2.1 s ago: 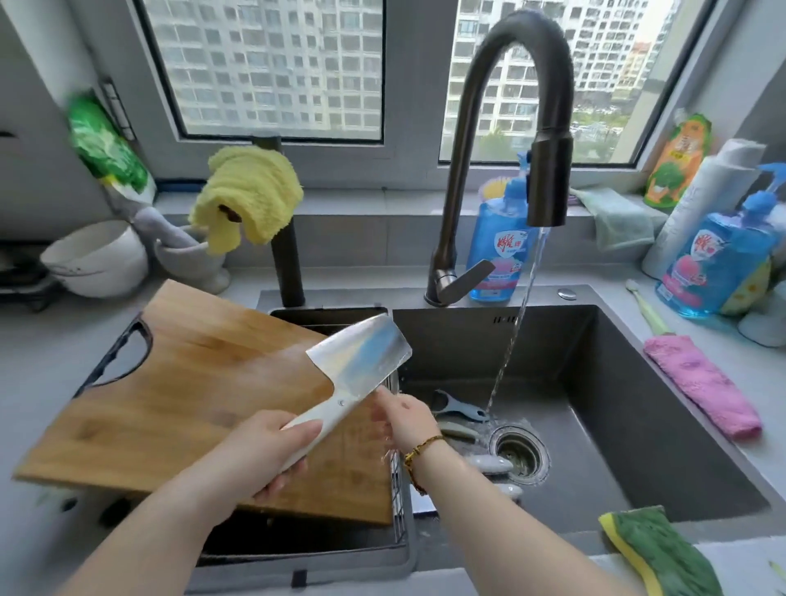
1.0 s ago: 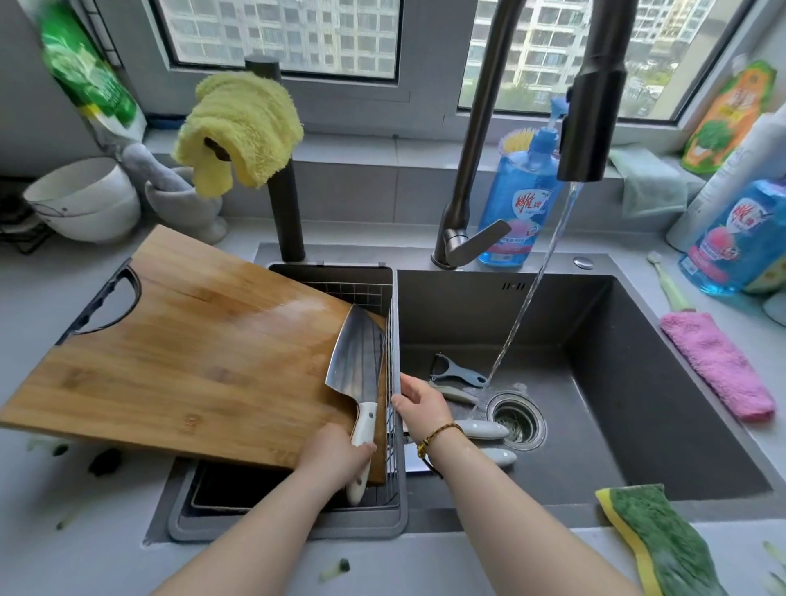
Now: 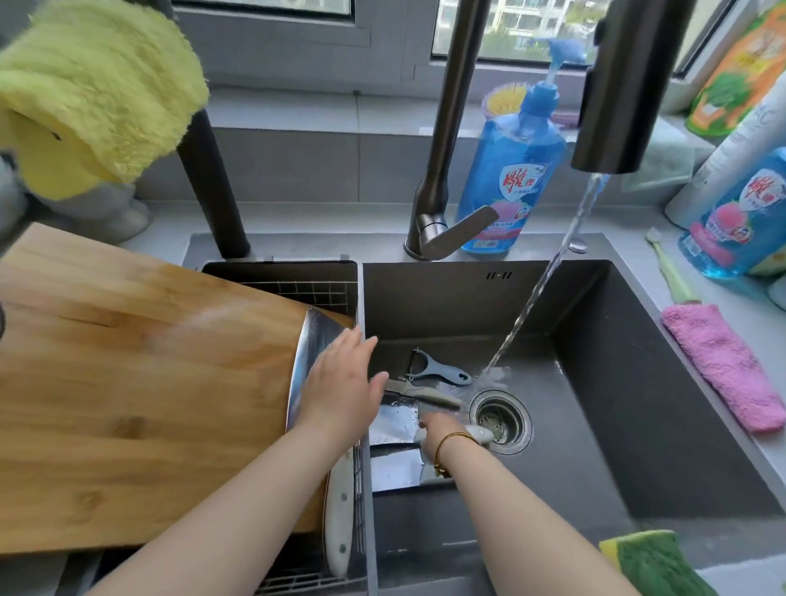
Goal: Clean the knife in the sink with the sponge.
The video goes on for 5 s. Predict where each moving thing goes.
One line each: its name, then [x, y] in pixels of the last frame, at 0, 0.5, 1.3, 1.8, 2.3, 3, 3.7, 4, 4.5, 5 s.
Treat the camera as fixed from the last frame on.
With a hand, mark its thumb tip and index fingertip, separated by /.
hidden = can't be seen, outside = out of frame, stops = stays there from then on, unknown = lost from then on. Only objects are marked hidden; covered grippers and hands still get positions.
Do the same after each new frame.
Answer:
small white-handled cleaver: [403, 425] [401, 418] [443, 417] [609, 396] [622, 382] [580, 408] [523, 397] [512, 393] [508, 400] [503, 388]
green and yellow sponge: [657, 566] [657, 566] [657, 566] [657, 566] [657, 566] [681, 593] [529, 374] [510, 369] [541, 357] [499, 391]
left hand: [384, 358]/[372, 318] [385, 347]/[377, 309] [394, 354]/[386, 326] [591, 475]/[565, 451] [601, 470]/[605, 467] [537, 462]/[525, 472] [500, 452]/[495, 450] [490, 448]/[490, 444] [471, 464]/[467, 461] [468, 461]/[465, 448]
right hand: [430, 434]/[423, 419] [421, 421]/[423, 415] [471, 428]/[480, 426] [572, 408]/[563, 432] [585, 401]/[555, 399] [640, 562]/[668, 496] [538, 365]/[516, 348] [517, 363]/[498, 348] [550, 346]/[536, 331] [502, 383]/[487, 363]

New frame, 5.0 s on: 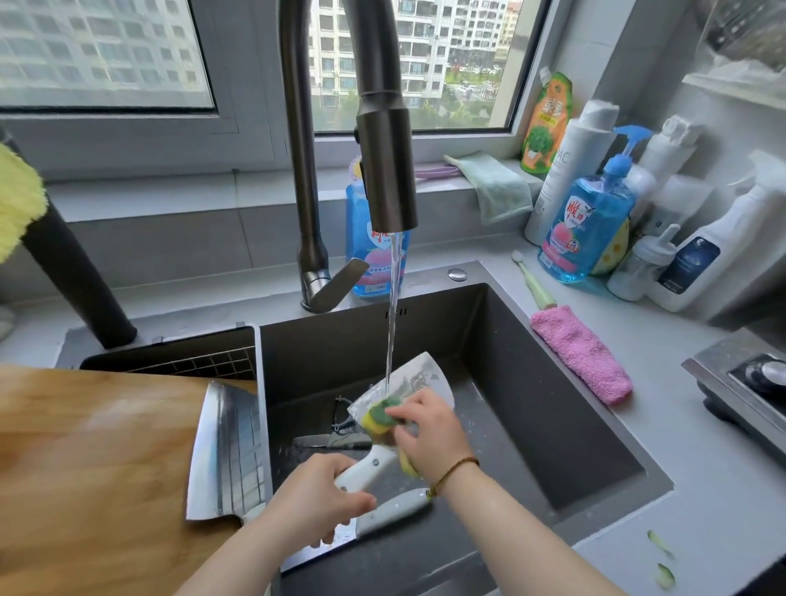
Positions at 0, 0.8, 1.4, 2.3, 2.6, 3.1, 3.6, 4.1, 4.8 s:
small white-handled cleaver: [387, 418] [381, 409] [391, 395] [398, 401] [378, 391] [377, 381] [383, 399] [386, 377] [382, 410]
green and yellow sponge: [386, 421] [387, 406] [427, 431] [430, 355] [416, 369] [384, 420] [412, 388] [405, 403] [417, 384]
left hand: [372, 496]/[369, 484] [373, 482]/[354, 461] [365, 450]/[361, 442] [361, 434]/[366, 462] [343, 430]/[349, 459] [341, 438]/[351, 456] [351, 436]/[357, 463] [368, 434]/[381, 445] [349, 456]/[366, 430]
right hand: [396, 413]/[383, 396] [390, 394]/[381, 381] [419, 382]/[416, 401] [438, 354]/[431, 340] [427, 362]/[420, 344] [396, 408]/[381, 390] [410, 370]/[406, 355] [400, 377]/[400, 364] [422, 368]/[417, 359]

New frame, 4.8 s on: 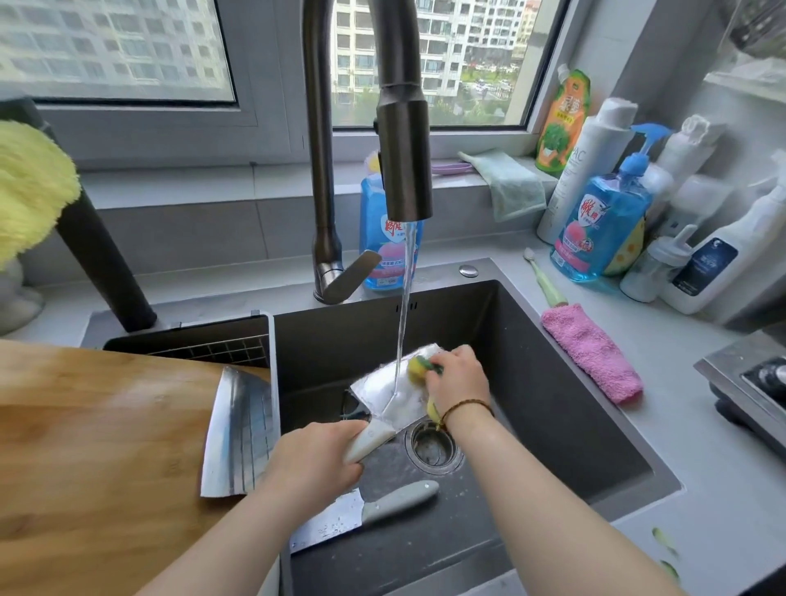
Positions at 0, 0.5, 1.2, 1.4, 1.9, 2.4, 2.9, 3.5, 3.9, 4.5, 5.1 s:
small white-handled cleaver: [391, 399] [391, 400] [410, 420] [406, 416] [384, 390] [386, 387] [425, 371] [408, 381] [414, 385] [412, 397] [288, 382]
green and yellow sponge: [426, 375] [398, 420] [539, 535] [545, 530] [575, 533] stops
left hand: [358, 442]/[375, 418] [370, 446]/[389, 407] [383, 478]/[387, 430] [378, 475]/[383, 426] [352, 443]/[366, 404] [366, 445]/[366, 408] [373, 411]/[377, 405] [376, 372]/[390, 384] [430, 382]/[407, 356] [385, 402]/[372, 368] [288, 463]/[305, 491]
right hand: [431, 360]/[426, 351] [402, 400]/[390, 391] [538, 547]/[536, 522] [508, 514]/[524, 477] [417, 374]/[418, 389] [399, 369]/[378, 392] [403, 401]/[403, 406] [440, 412]/[443, 406] [438, 415]/[440, 406] [442, 420]/[445, 424] [296, 418]/[297, 435]

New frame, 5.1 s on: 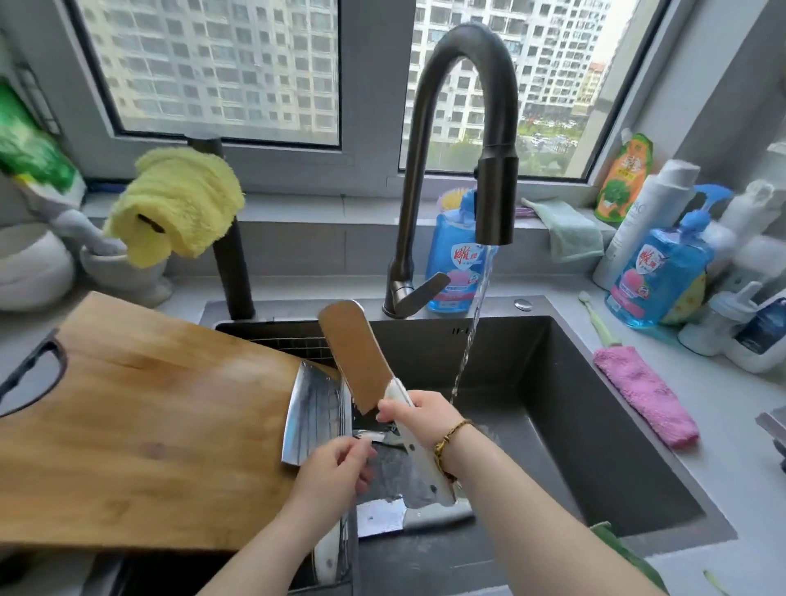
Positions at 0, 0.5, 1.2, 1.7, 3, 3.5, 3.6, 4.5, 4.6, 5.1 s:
small white-handled cleaver: [366, 372] [303, 360] [296, 405] [310, 414] stops
white-handled chef's knife: [393, 516] [393, 516] [393, 516] [393, 516] [393, 513] [397, 496] [408, 481] [530, 394] [521, 392] [512, 402]
green and yellow sponge: [624, 551] [624, 551] [624, 551] [624, 551] [624, 551] [624, 551] [624, 551] [624, 551] [624, 551] [601, 578]
left hand: [364, 436]/[378, 460] [306, 450]/[317, 459] [281, 471]/[286, 484] [316, 481]/[309, 508] [359, 438]/[348, 420] [362, 419]/[350, 380] [367, 416]/[351, 379] [495, 419]/[512, 468] [491, 418]/[503, 470] [489, 449]/[483, 464]
right hand: [375, 399]/[372, 415] [291, 388]/[276, 408] [352, 424]/[343, 408] [342, 433]/[338, 411] [412, 493]/[408, 485] [428, 499]/[424, 479] [438, 479]/[435, 464] [501, 422]/[478, 423] [491, 423]/[467, 427] [580, 546]/[599, 496]

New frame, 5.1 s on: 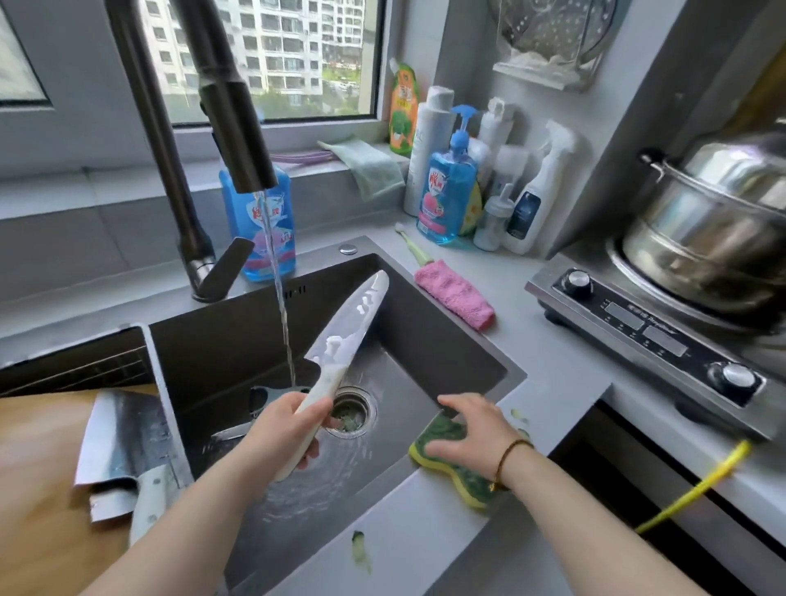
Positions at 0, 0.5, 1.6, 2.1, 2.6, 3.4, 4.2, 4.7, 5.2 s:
white-handled chef's knife: [340, 344] [319, 353] [317, 369] [282, 363] [294, 363] [307, 370] [307, 369] [316, 337] [307, 359]
green and yellow sponge: [450, 452] [360, 363] [350, 341] [364, 325] [330, 330] [331, 343] [336, 330] [298, 364] [326, 333]
left hand: [330, 396]/[329, 411] [313, 417]/[317, 418] [288, 407]/[302, 424] [268, 413]/[257, 396] [267, 398]/[241, 389] [274, 393]/[258, 380] [278, 412]/[269, 401] [286, 401]/[280, 391] [283, 415]/[276, 394]
right hand: [421, 440]/[431, 393] [351, 366]/[347, 336] [343, 332]/[339, 320] [357, 314]/[350, 303] [323, 321]/[315, 311] [327, 329]/[324, 322] [337, 322]/[334, 312] [293, 358]/[290, 345] [325, 329]/[322, 318]

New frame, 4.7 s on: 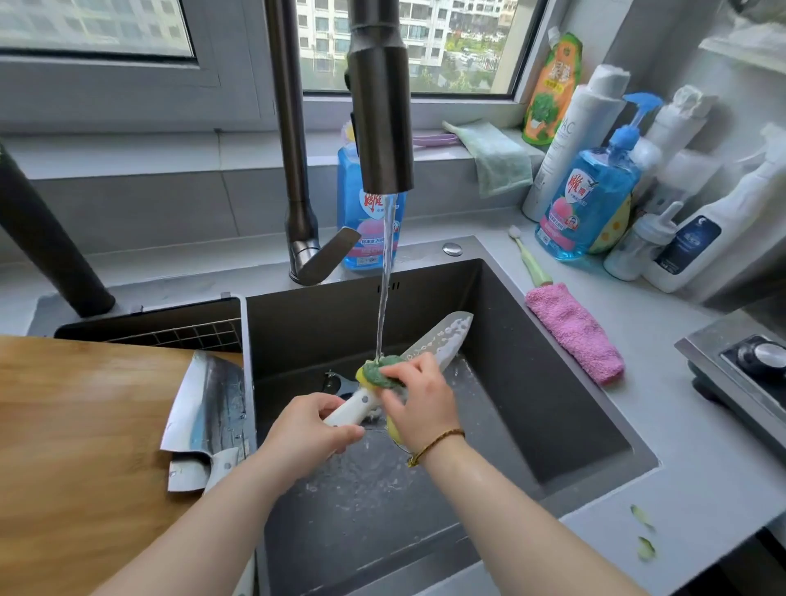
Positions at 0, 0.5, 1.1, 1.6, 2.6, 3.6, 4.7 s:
white-handled chef's knife: [411, 359] [397, 382] [393, 379] [377, 363] [391, 386] [372, 384] [366, 367]
green and yellow sponge: [383, 379] [418, 349] [409, 390] [381, 371] [474, 382] [566, 530] [566, 530]
left hand: [367, 425]/[361, 409] [361, 440]/[357, 414] [339, 433]/[348, 400] [359, 432]/[350, 424] [356, 448]/[354, 424] [342, 452]/[333, 421] [341, 443]/[315, 433]
right hand: [381, 376]/[380, 358] [420, 348]/[418, 334] [399, 363]/[424, 362] [384, 380]/[382, 365] [472, 380]/[470, 367] [380, 386]/[415, 381] [336, 388]/[327, 417]

